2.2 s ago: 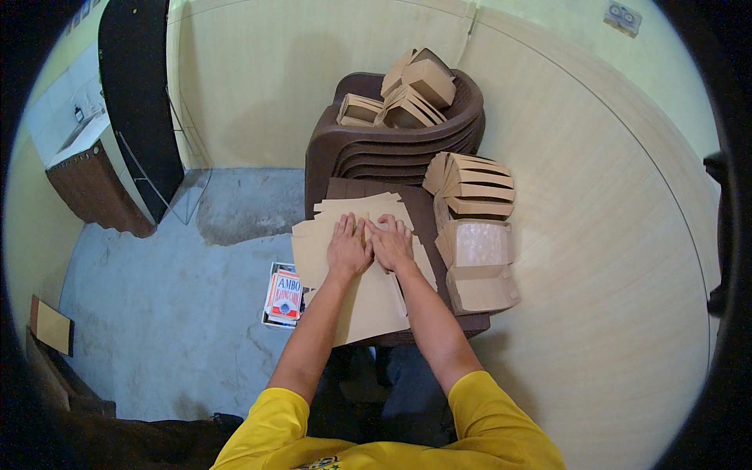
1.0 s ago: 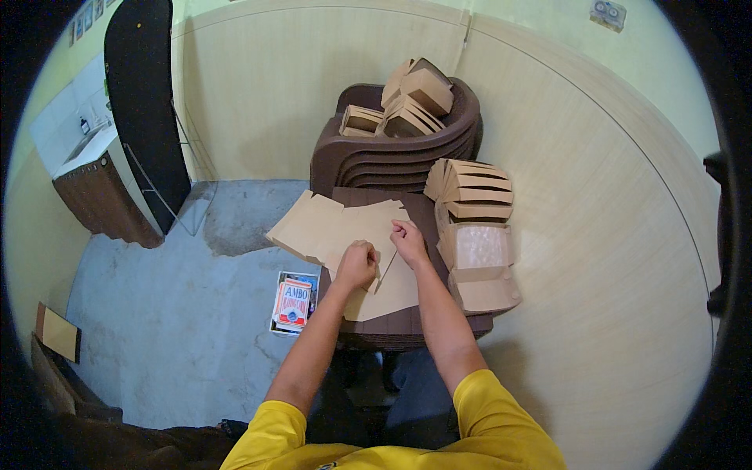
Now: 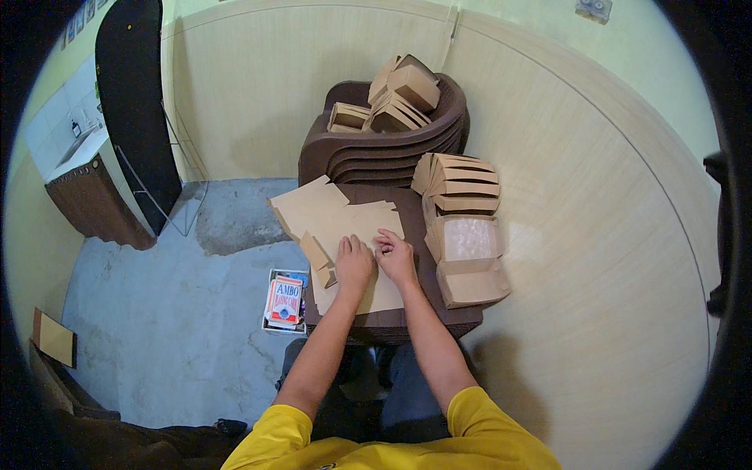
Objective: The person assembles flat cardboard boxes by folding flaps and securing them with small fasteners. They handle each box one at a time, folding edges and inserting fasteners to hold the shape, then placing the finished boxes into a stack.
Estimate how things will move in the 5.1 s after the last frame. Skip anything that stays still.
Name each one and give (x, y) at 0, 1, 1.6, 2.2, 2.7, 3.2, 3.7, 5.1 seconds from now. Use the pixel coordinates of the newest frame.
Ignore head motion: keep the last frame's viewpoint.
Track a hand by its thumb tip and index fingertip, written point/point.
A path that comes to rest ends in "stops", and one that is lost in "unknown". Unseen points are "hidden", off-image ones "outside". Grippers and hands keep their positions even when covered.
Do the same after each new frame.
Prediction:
brown cardboard box blank: (330, 228) (329, 231) (328, 231) (329, 231) (328, 230) (334, 234) (335, 235) (342, 245)
right hand: (376, 250)/(379, 228) (382, 260)/(385, 233) (375, 268)/(383, 231) (374, 269)/(383, 232) (379, 247)/(393, 223) (366, 238)/(365, 232) (359, 255)/(384, 228) (377, 243)/(384, 232)

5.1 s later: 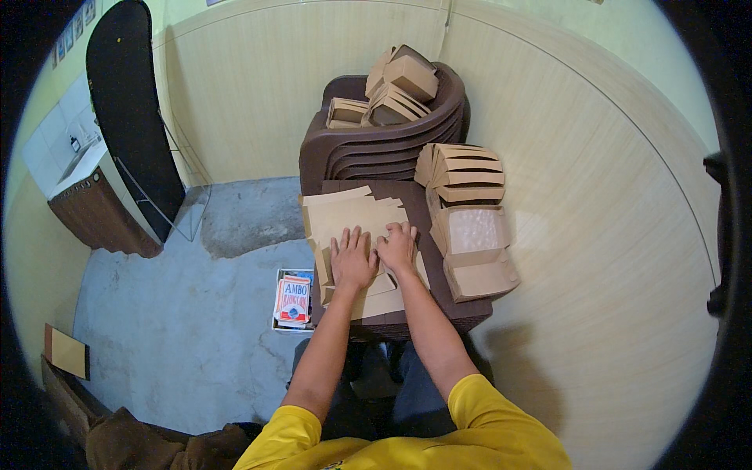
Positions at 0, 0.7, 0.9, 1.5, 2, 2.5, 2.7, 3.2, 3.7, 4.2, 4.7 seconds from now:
brown cardboard box blank: (347, 242) (348, 242) (348, 242) (346, 241) (345, 255) (345, 264) stops
left hand: (373, 251)/(365, 232) (374, 252)/(371, 232) (374, 252)/(370, 232) (371, 253)/(360, 230) (368, 249)/(360, 238) (368, 252)/(364, 233) (368, 251)/(363, 229) (371, 250)/(364, 232) (370, 253)/(362, 232) (369, 250)/(362, 232) (368, 231)/(358, 214)
right hand: (382, 238)/(389, 227) (383, 237)/(387, 222) (384, 237)/(386, 222) (372, 243)/(381, 222) (375, 222)/(388, 209) (373, 233)/(392, 233) (364, 232)/(371, 234) (365, 257)/(383, 232) (359, 252)/(377, 236) (375, 210)/(384, 197) (374, 220)/(376, 201)

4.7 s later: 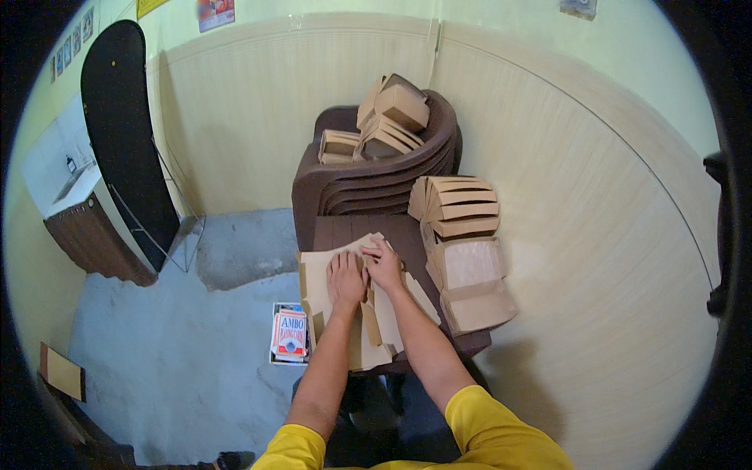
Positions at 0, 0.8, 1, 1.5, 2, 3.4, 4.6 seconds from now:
brown cardboard box blank: (345, 302) (343, 306) (344, 303) (344, 303) (328, 277) (337, 292) (349, 286)
left hand: (363, 267)/(352, 250) (362, 273)/(353, 254) (362, 269)/(352, 249) (362, 268)/(346, 259) (372, 319)/(369, 307) (333, 336)/(337, 310) (375, 316)/(371, 307)
right hand: (369, 255)/(371, 236) (367, 258)/(374, 238) (368, 256)/(373, 240) (371, 252)/(375, 239) (391, 243)/(386, 242) (378, 318)/(396, 284) (394, 306)/(395, 301)

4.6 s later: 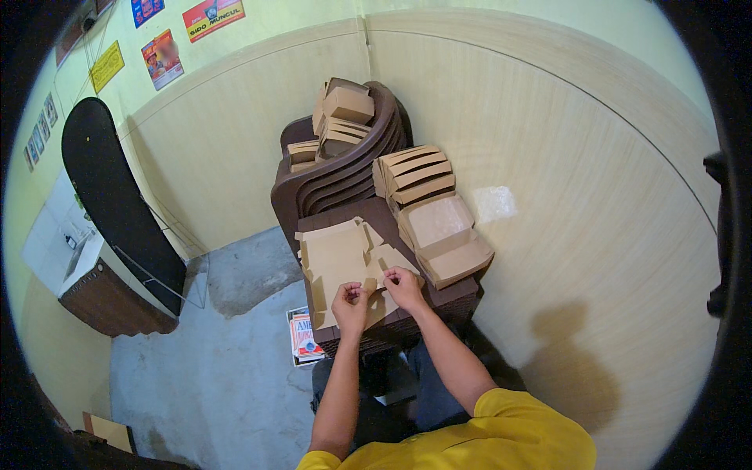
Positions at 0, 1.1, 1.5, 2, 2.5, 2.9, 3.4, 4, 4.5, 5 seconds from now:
brown cardboard box blank: (337, 270) (338, 258) (339, 255) (331, 270) (333, 278) (335, 277) (328, 265) (323, 302) (362, 339) (359, 339)
left hand: (365, 290)/(360, 283) (363, 288)/(358, 278) (363, 288)/(365, 283) (368, 291)/(366, 289) (366, 290)/(364, 288) (373, 291)/(371, 288) (354, 308)/(356, 295) (372, 297)/(367, 297) (371, 292)/(370, 292) (372, 290)/(372, 292)
right hand: (383, 278)/(383, 274) (369, 280)/(372, 267) (370, 283)/(372, 273) (373, 288)/(374, 285) (372, 293)/(373, 288) (376, 289)/(377, 282) (386, 283)/(386, 272) (383, 285)/(382, 283) (384, 282)/(384, 276) (383, 284)/(383, 276)

